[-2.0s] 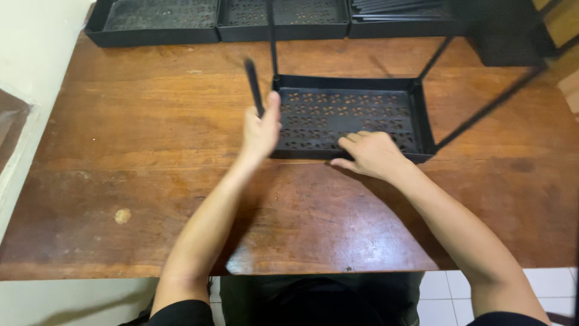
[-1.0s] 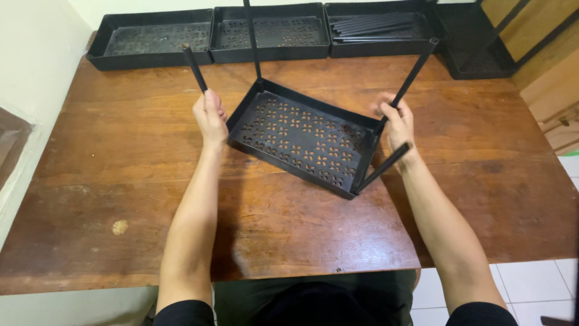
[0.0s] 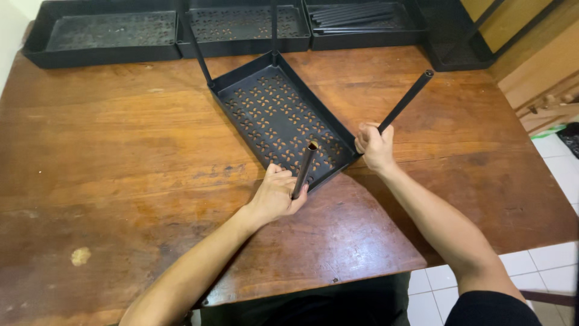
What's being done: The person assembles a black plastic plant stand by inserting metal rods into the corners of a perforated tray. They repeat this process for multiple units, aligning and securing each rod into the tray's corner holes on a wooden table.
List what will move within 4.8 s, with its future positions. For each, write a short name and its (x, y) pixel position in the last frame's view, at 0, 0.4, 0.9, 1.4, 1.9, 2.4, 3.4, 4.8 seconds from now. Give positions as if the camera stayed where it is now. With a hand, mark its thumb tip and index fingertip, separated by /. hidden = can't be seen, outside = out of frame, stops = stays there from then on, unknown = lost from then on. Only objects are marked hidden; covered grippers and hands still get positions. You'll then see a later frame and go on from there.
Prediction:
black perforated tray with four corner rods: (282, 122) (289, 126) (289, 126) (285, 112) (281, 103) (282, 105) (253, 134) (263, 125)
left hand: (306, 188)/(298, 196) (312, 197)/(293, 199) (308, 198)/(290, 199) (323, 181)/(313, 176) (331, 176)/(325, 165) (331, 177)/(326, 170) (326, 176)/(320, 171) (341, 172)/(331, 168)
right hand: (365, 127)/(377, 142) (364, 138)/(378, 151) (366, 145)/(382, 157) (376, 129)/(386, 119) (324, 144)/(341, 158) (326, 149)/(345, 159) (345, 174)/(344, 154) (339, 169)/(329, 153)

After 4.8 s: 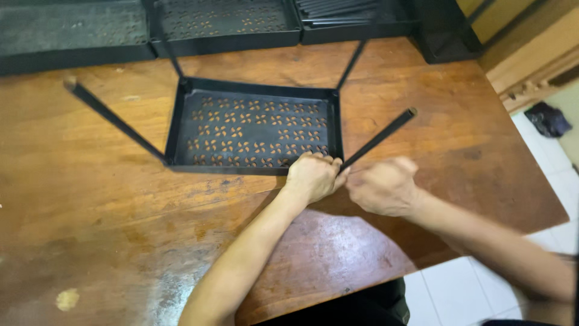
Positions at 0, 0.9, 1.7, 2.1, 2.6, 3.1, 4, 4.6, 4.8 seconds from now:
black perforated tray with four corner rods: (256, 129) (257, 129) (272, 118) (280, 110) (291, 107) (289, 114) (195, 112) (232, 84) (250, 84)
left hand: (343, 174)/(332, 170) (341, 160)/(335, 162) (345, 160)/(335, 164) (347, 164)/(337, 165) (355, 176)/(334, 169) (330, 200)/(322, 186) (268, 186)/(250, 168) (300, 189)/(291, 179) (303, 190)/(296, 180)
right hand: (351, 179)/(342, 165) (354, 128)/(353, 145) (351, 137)/(353, 154) (352, 139)/(355, 155) (352, 158)/(355, 164) (347, 212)/(337, 200) (304, 174)/(302, 158) (316, 181)/(336, 165) (321, 190)/(332, 181)

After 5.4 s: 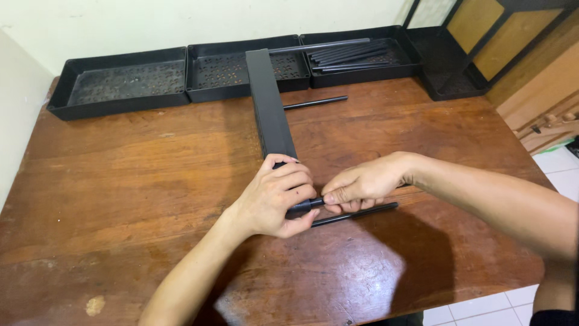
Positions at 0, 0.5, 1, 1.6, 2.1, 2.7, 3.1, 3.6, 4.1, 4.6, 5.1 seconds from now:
black perforated tray with four corner rods: (272, 122) (278, 120) (259, 125) (257, 130) (254, 126) (258, 126) (261, 123) (264, 117) (274, 114) (271, 123) (286, 117)
left hand: (315, 213)/(311, 197) (318, 212)/(316, 195) (336, 192)/(328, 183) (352, 178)/(342, 169) (354, 178)/(341, 171) (355, 178)/(342, 171) (352, 176)/(343, 170) (352, 181)/(343, 172) (357, 182)/(349, 173) (360, 180)/(351, 170) (351, 193)/(346, 182)
right hand: (326, 202)/(342, 213) (331, 209)/(348, 203) (351, 177)/(346, 166) (377, 118)/(377, 135) (372, 121)/(376, 144) (384, 128)/(378, 145) (377, 163)/(369, 137) (352, 172)/(357, 168) (351, 163)/(352, 158) (362, 177)/(364, 171) (357, 191)/(364, 183)

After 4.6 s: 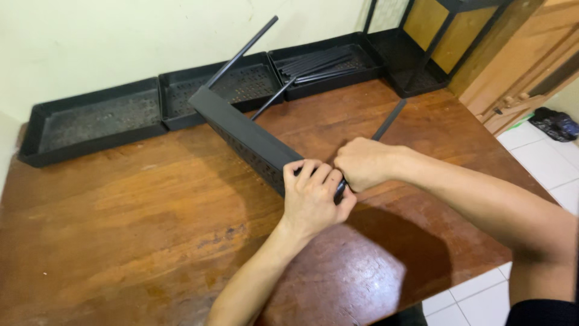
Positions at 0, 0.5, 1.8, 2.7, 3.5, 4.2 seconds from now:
black perforated tray with four corner rods: (255, 145) (268, 137) (262, 150) (252, 161) (270, 172) (295, 168)
left hand: (346, 187)/(337, 179) (341, 200)/(334, 190) (311, 231)/(308, 221) (235, 173)/(228, 162) (202, 156)/(197, 140) (294, 212)/(285, 206)
right hand: (347, 181)/(349, 175) (346, 195)/(351, 187) (319, 232)/(331, 220) (338, 197)/(332, 186) (316, 184)/(297, 187) (298, 201)/(300, 194)

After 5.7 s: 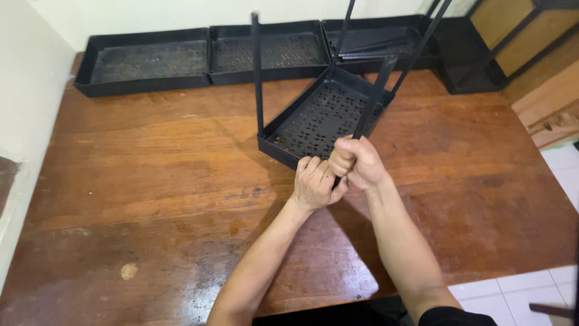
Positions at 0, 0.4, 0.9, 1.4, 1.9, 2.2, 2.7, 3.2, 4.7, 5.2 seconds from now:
black perforated tray with four corner rods: (326, 120) (355, 123) (346, 125) (347, 135) (353, 139) (346, 128) (310, 94) (336, 82) (306, 48) (294, 49)
left hand: (346, 175)/(336, 170) (343, 182)/(338, 177) (348, 183)/(342, 177) (359, 192)/(350, 183) (370, 198)/(363, 191) (367, 188)/(355, 183) (368, 159)/(339, 154) (444, 96)/(404, 110) (274, 51)/(242, 33) (235, 39)/(235, 25)
right hand: (344, 141)/(358, 157) (330, 152)/(346, 169) (346, 156)/(365, 168) (397, 150)/(403, 167) (429, 165)/(426, 173) (411, 154)/(411, 165) (464, 84)/(446, 118) (454, 16)/(458, 55) (269, 95)/(269, 117) (261, 103)/(263, 125)

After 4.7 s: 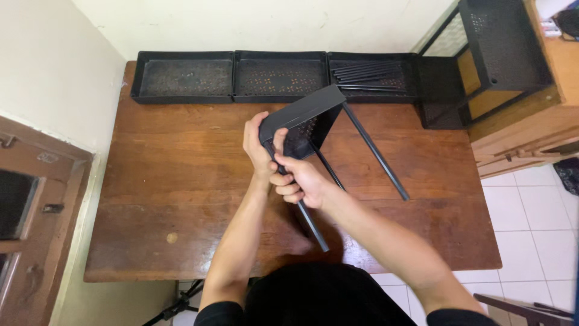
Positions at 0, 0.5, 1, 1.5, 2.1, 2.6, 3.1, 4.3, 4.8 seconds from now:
black perforated tray with four corner rods: (303, 127) (297, 119) (300, 119) (298, 115) (298, 109) (285, 145) (285, 149) (362, 170) (353, 191)
left hand: (283, 126)/(265, 112) (260, 115)/(261, 106) (261, 113)/(262, 102) (260, 114)/(261, 102) (275, 114)/(264, 101) (320, 197)/(322, 175) (313, 204)/(306, 195) (359, 133)/(372, 132) (329, 144)/(323, 135)
right hand: (278, 153)/(277, 168) (273, 147)/(273, 162) (275, 147)/(279, 159) (275, 147)/(284, 150) (278, 146)/(283, 158) (346, 184)/(356, 182) (336, 196)/(344, 195) (355, 140)/(365, 107) (337, 155)/(340, 124)

